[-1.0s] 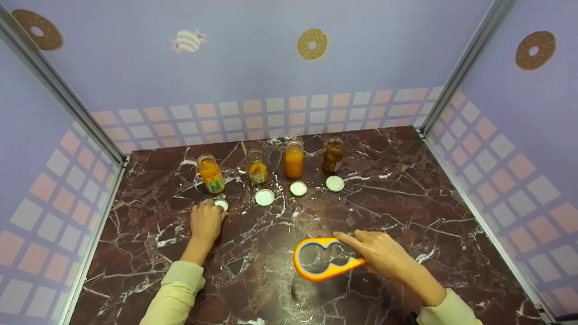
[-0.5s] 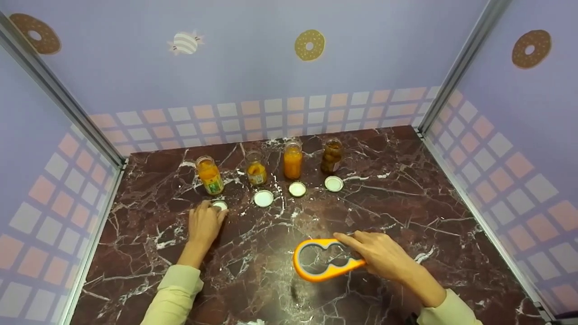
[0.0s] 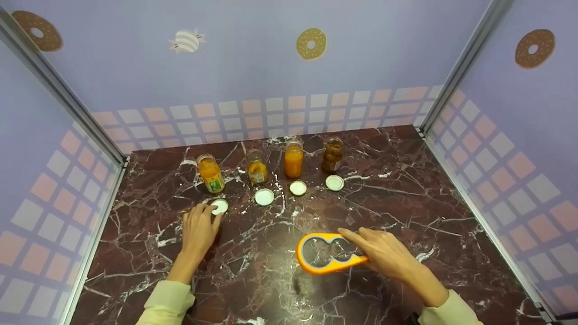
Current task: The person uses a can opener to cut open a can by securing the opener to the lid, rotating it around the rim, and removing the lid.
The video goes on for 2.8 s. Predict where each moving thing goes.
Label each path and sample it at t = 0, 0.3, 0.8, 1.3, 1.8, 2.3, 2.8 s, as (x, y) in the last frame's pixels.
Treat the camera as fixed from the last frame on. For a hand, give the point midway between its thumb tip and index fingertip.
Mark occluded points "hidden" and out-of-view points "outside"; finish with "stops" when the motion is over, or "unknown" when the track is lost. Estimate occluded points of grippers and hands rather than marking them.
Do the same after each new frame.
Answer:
orange and gray jar opener: (333, 252) (338, 236) (352, 216) (375, 193) (390, 179) (388, 186) hidden
left hand: (216, 207) (214, 214) (209, 221) (205, 227) (202, 230) (201, 231) unknown
right hand: (345, 241) (349, 233) (362, 217) (382, 199) (394, 188) (392, 196) unknown

